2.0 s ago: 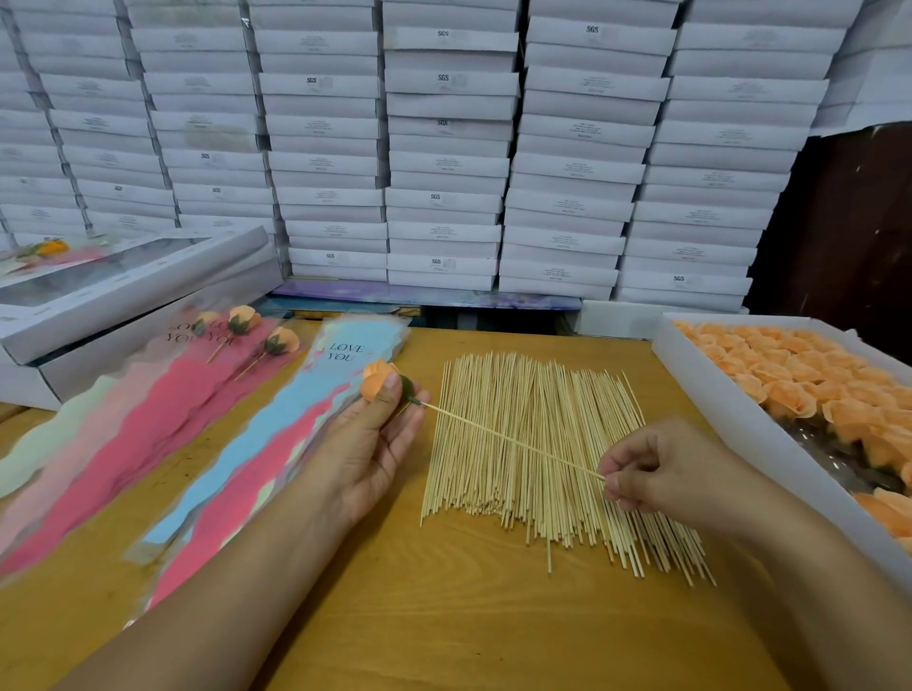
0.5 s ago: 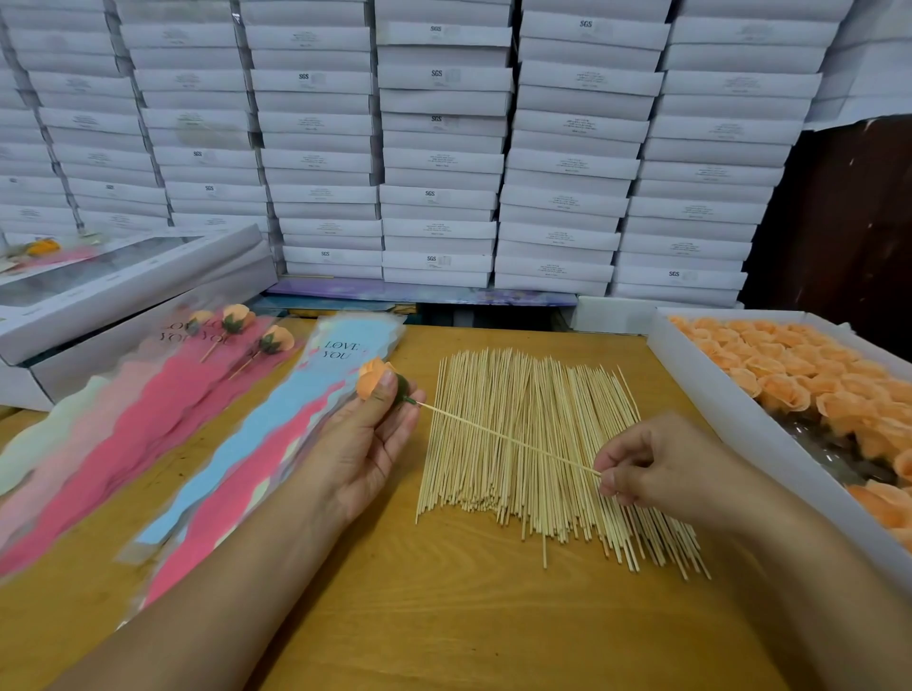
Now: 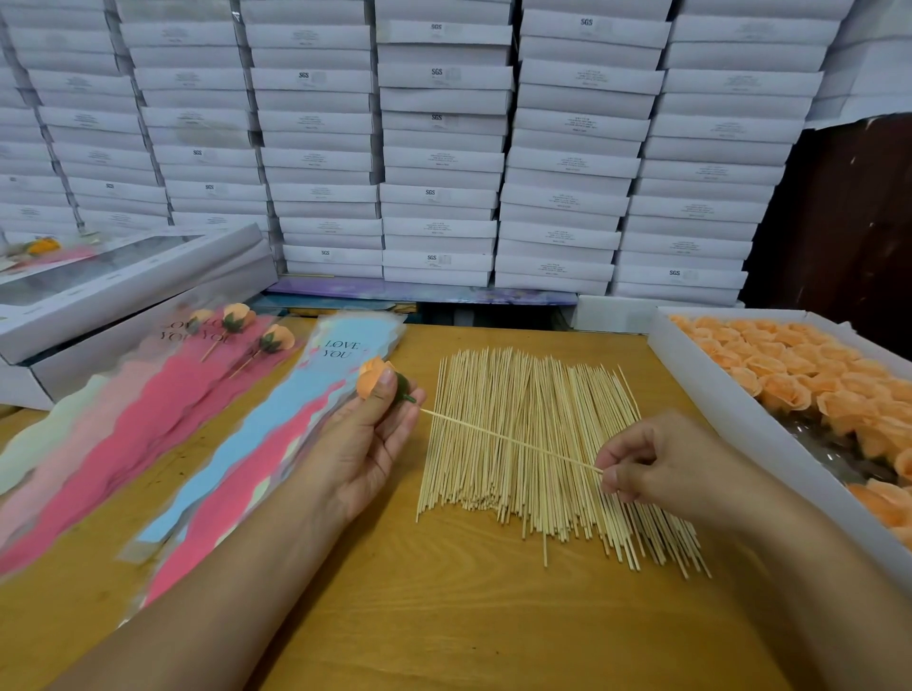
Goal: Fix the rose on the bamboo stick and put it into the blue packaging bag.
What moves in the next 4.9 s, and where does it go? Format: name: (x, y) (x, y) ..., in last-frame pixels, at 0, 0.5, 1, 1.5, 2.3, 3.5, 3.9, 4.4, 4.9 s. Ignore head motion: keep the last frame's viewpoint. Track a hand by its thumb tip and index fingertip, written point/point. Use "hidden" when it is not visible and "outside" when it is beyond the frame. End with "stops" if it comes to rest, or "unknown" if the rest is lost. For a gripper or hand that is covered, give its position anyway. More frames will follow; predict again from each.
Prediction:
orange rose head: (378, 380) (378, 380) (378, 380) (377, 380) (378, 383) (370, 382) (371, 381) (383, 375) (508, 268)
bamboo stick: (516, 442) (516, 437) (516, 439) (517, 439) (515, 446) (509, 440) (511, 445) (530, 539) (556, 489)
left hand: (395, 378)/(415, 385) (393, 377)/(410, 383) (393, 377)/(411, 382) (393, 377)/(409, 384) (397, 378)/(410, 381) (388, 379)/(403, 378) (388, 376)/(401, 377) (393, 371)/(414, 375) (389, 379)/(392, 372)
right hand: (603, 477)/(594, 474) (602, 475)/(593, 474) (601, 479)/(595, 476) (601, 477)/(594, 474) (589, 472)/(578, 476) (564, 450)/(568, 492) (563, 457)/(564, 495) (527, 550)/(518, 550) (543, 477)/(525, 466)

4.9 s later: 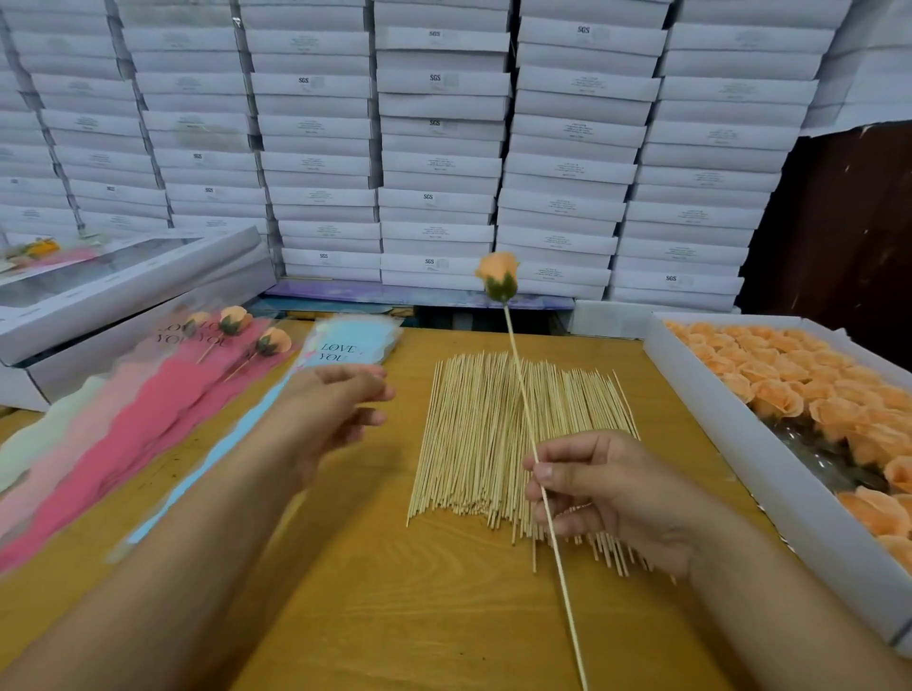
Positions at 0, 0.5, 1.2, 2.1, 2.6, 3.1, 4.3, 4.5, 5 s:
orange rose head: (499, 274) (544, 255) (542, 256) (538, 259) (535, 260) (532, 262) (551, 276) (518, 278) (506, 271)
bamboo stick: (544, 494) (557, 471) (558, 469) (556, 470) (557, 473) (558, 477) (569, 472) (560, 485) (551, 488)
blue LOVE YOU packaging bag: (261, 410) (281, 401) (281, 400) (266, 403) (267, 396) (344, 389) (511, 525) (504, 538) (496, 557)
left hand: (381, 383)/(385, 376) (295, 413)/(250, 440) (291, 409)/(255, 417) (245, 404)/(234, 414) (238, 383)/(234, 410) (344, 365)/(350, 391) (512, 581)/(512, 551) (501, 467)/(483, 455) (497, 428)/(486, 421)
right hand: (532, 482)/(515, 471) (547, 462)/(533, 453) (545, 457)/(536, 452) (543, 461)/(531, 451) (543, 462)/(534, 458) (547, 459)/(530, 451) (553, 450)/(544, 446) (548, 466)/(532, 458) (535, 472)/(524, 465)

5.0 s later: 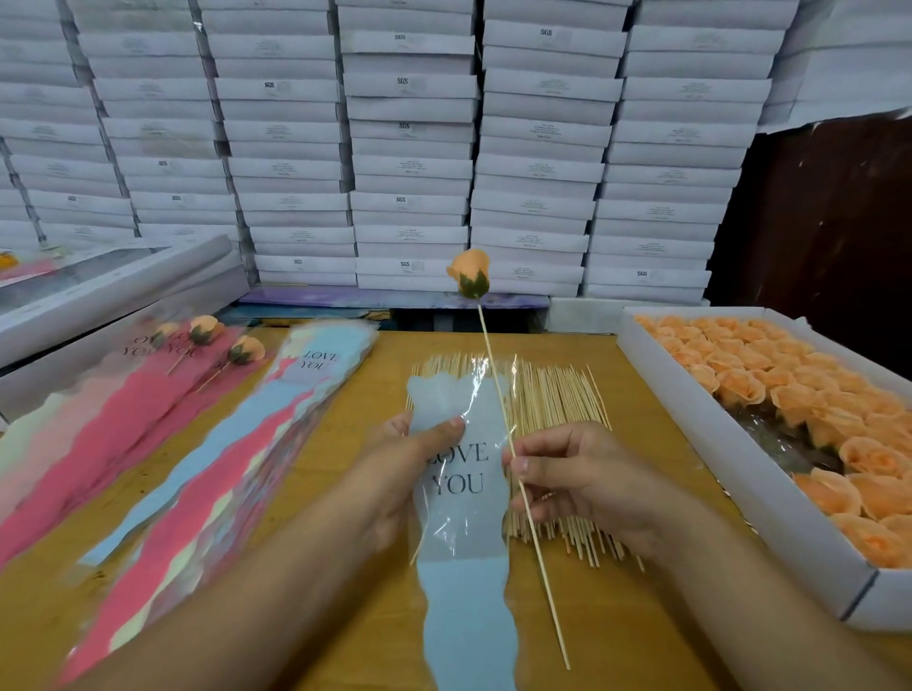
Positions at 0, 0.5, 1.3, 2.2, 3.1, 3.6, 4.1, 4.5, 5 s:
orange rose head: (470, 272) (522, 260) (519, 257) (547, 224) (569, 119) (523, 174) (517, 209) (506, 227) (528, 239)
bamboo stick: (522, 484) (542, 460) (536, 461) (551, 408) (550, 284) (515, 341) (493, 385) (489, 401) (502, 417)
blue LOVE YOU packaging bag: (465, 556) (484, 573) (475, 576) (451, 582) (451, 585) (456, 581) (459, 579) (455, 585) (464, 589)
left hand: (469, 428)/(459, 422) (490, 466)/(497, 462) (469, 442)/(479, 445) (484, 471)/(478, 454) (485, 473)/(477, 456) (482, 462)/(474, 451) (480, 454)/(477, 445) (487, 460)/(478, 440) (495, 474)/(485, 449)
right hand: (506, 470)/(495, 463) (528, 444)/(519, 440) (526, 452)/(513, 446) (541, 403)/(534, 396) (542, 294)/(541, 291) (504, 345)/(504, 342) (482, 376)/(486, 372) (476, 392)/(480, 385) (506, 325)/(503, 329)

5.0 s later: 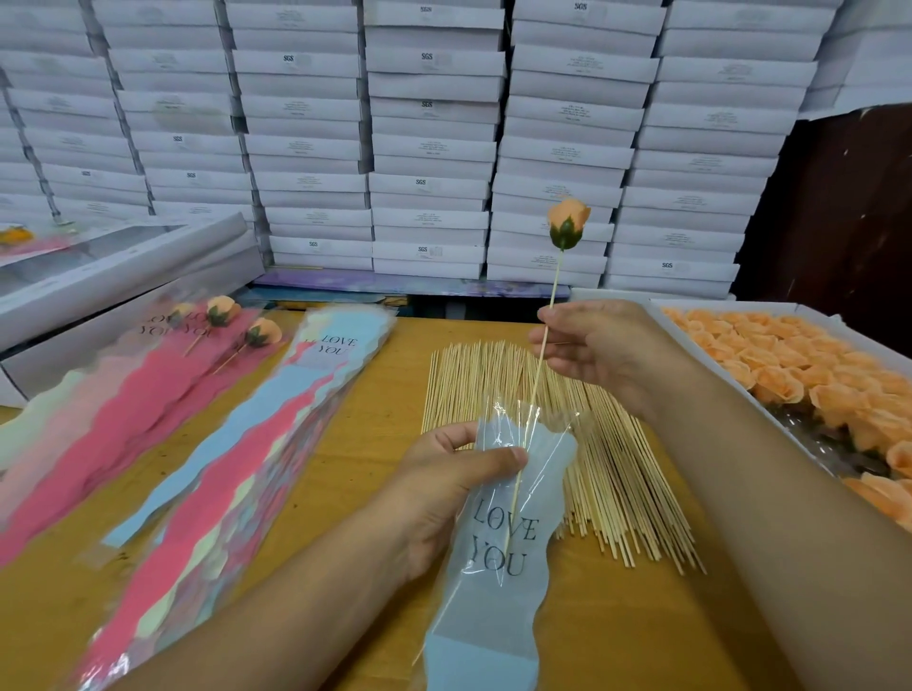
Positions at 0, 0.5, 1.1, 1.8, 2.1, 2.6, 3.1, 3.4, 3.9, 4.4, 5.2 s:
orange rose head: (567, 222) (550, 238) (559, 270) (524, 326) (530, 331) (526, 345) (521, 365) (510, 387) (498, 398) (491, 426) (471, 489)
bamboo stick: (532, 409) (517, 444) (516, 483) (504, 518) (508, 521) (504, 528) (505, 535) (497, 551) (493, 558) (490, 575) (442, 606)
blue LOVE YOU packaging bag: (494, 584) (489, 585) (487, 586) (481, 583) (482, 585) (481, 585) (483, 582) (483, 580) (485, 587) (485, 589) (432, 597)
left hand: (528, 467)/(514, 441) (525, 459)/(510, 436) (529, 462)/(510, 435) (516, 450)/(518, 439) (523, 455)/(527, 439) (522, 453)/(521, 438) (518, 452)/(518, 439) (511, 448)/(512, 434) (503, 423)/(500, 419) (497, 424)/(493, 421) (481, 428)/(473, 408)
right hand: (539, 313)/(535, 317) (522, 352)/(519, 353) (541, 310)/(538, 322) (506, 378)/(505, 386) (515, 362)/(515, 373) (513, 379)/(511, 390) (536, 343)/(520, 335) (523, 362)/(509, 356) (511, 362)/(490, 374) (498, 376)/(474, 382) (463, 412)/(439, 410)

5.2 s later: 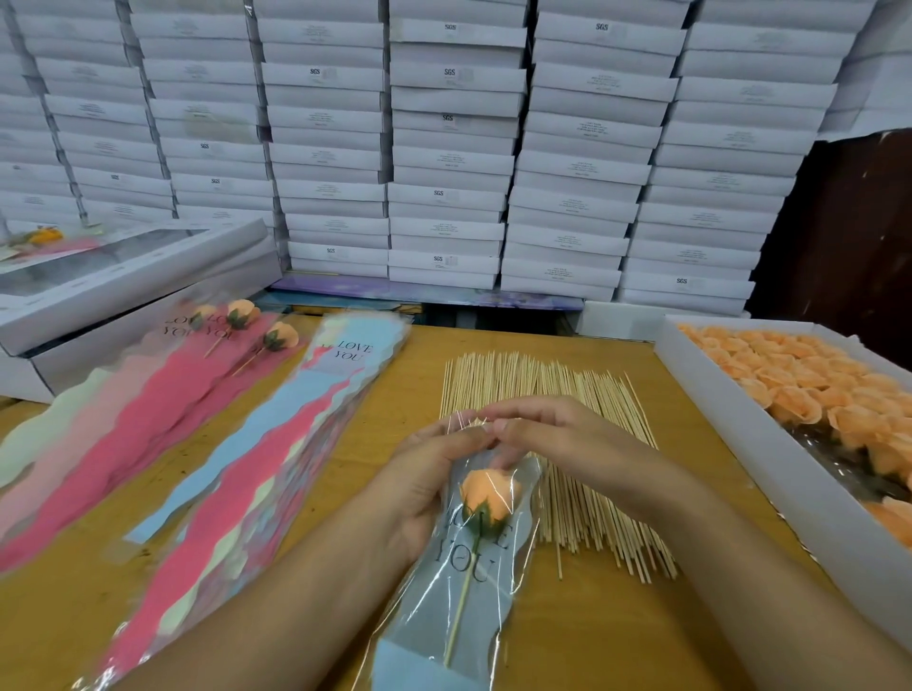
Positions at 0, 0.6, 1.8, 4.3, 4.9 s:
orange rose head: (489, 499) (483, 467) (568, 364) (242, 304) (266, 315)
bamboo stick: (459, 615) (502, 585) (558, 437) (212, 336) hidden
blue LOVE YOU packaging bag: (449, 606) (491, 591) (542, 507) (159, 366) (135, 407)
left hand: (500, 439)/(490, 418) (473, 407)/(482, 408) (564, 528)/(568, 506) (147, 412)/(145, 387) (252, 380)/(238, 360)
right hand: (484, 422)/(462, 419) (497, 465)/(491, 468) (555, 421)/(545, 421) (603, 401)/(579, 403) (601, 403)/(577, 405)

